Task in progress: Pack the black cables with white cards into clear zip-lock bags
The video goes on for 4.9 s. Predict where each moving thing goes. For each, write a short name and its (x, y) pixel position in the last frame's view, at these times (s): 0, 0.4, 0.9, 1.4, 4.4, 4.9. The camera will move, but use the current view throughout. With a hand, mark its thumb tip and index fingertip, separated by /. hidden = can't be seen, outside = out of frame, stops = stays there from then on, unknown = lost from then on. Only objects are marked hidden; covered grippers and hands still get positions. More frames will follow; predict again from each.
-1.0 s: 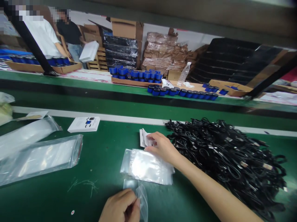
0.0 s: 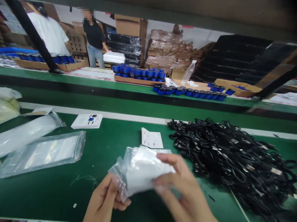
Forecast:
clear zip-lock bag: hidden (114, 165) (114, 167) (121, 176) (124, 185) (126, 183)
white printed card: (145, 174) (128, 193) (146, 206) hidden (118, 188) (121, 181)
coiled black cable: hidden hidden hidden hidden (143, 208) (149, 215)
right hand: (158, 175)/(152, 179) (133, 198)/(136, 190) (145, 199)/(141, 208) unknown

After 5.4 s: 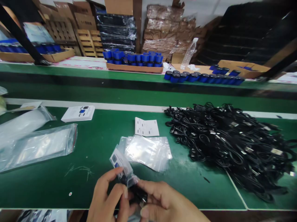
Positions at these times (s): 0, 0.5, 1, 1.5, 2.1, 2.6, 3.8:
clear zip-lock bag: (123, 168) (123, 170) (130, 179) (128, 199) (131, 191) (132, 195) (129, 194)
white printed card: (120, 162) (118, 163) (127, 173) (129, 182) (131, 195) (133, 199) (131, 200)
coiled black cable: (137, 192) (128, 182) (130, 184) (123, 200) (130, 196) (133, 200) (131, 202)
left hand: (121, 191)/(127, 195) (121, 189)/(127, 197) (123, 200)/(130, 214) (138, 203)/(138, 186) (123, 174)/(126, 177) (123, 179)/(120, 192) (130, 184)/(132, 195)
right hand: (135, 216)/(122, 191) (137, 187)/(128, 185) (135, 186)/(139, 176) (134, 196)/(135, 192) (142, 176)/(143, 186) (143, 175)/(145, 188) (140, 182)/(140, 192)

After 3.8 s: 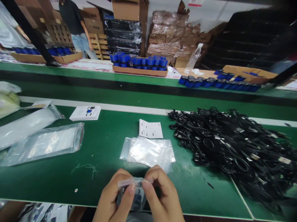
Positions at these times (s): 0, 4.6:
left hand: (135, 184)/(136, 195) (131, 193)/(129, 208)
right hand: (145, 182)/(144, 192) (130, 200)/(132, 202)

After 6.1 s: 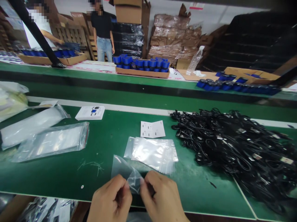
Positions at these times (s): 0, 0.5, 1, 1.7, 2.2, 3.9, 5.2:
clear zip-lock bag: (127, 173) (127, 165) (128, 165) (115, 150) (107, 147) (124, 173) (123, 167)
white printed card: (153, 129) (147, 126) (150, 128) (123, 187) (129, 186) (121, 168) (119, 163)
left hand: (126, 184)/(123, 200) (125, 174)/(121, 189) (124, 176)/(122, 191) (111, 165)/(114, 173) (104, 161)/(107, 173) (132, 181)/(130, 193) (128, 184)/(134, 186)
right hand: (145, 179)/(146, 192) (144, 126)/(149, 126) (142, 124)/(151, 124) (129, 184)/(122, 181) (129, 191)/(128, 198) (185, 139)/(186, 126) (139, 186)/(133, 183)

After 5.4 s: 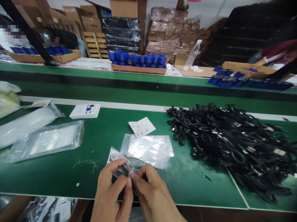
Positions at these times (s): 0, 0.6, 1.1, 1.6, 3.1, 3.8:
clear zip-lock bag: (122, 163) (130, 176) (135, 184) (137, 192) (137, 186) (138, 196)
white printed card: (117, 158) (124, 173) (132, 181) (136, 196) hidden (137, 202)
coiled black cable: (134, 179) (130, 177) (131, 185) (136, 199) hidden (137, 201)
left hand: (125, 181)/(129, 187) (130, 190)/(135, 202) (136, 183)/(128, 192) (130, 173)/(132, 180) (134, 181)/(141, 183) (136, 179)/(135, 193)
right hand: (137, 184)/(127, 174) (140, 174)/(141, 171) (137, 180)/(140, 179) (145, 171)/(145, 180) (141, 185)/(133, 197) (142, 178)/(143, 189)

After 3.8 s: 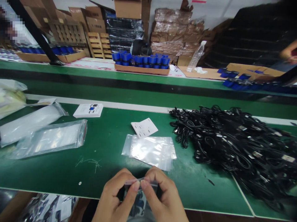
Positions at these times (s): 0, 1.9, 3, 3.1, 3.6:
clear zip-lock bag: hidden (126, 172) (120, 170) (120, 171) (118, 167)
left hand: (138, 181)/(137, 195) (84, 193)/(111, 180) (131, 184)/(129, 191) (128, 183)/(129, 192) (130, 182)/(131, 192)
right hand: (144, 180)/(145, 191) (145, 182)/(136, 178) (134, 185)/(146, 178) (134, 187)/(144, 179) (139, 184)/(129, 175)

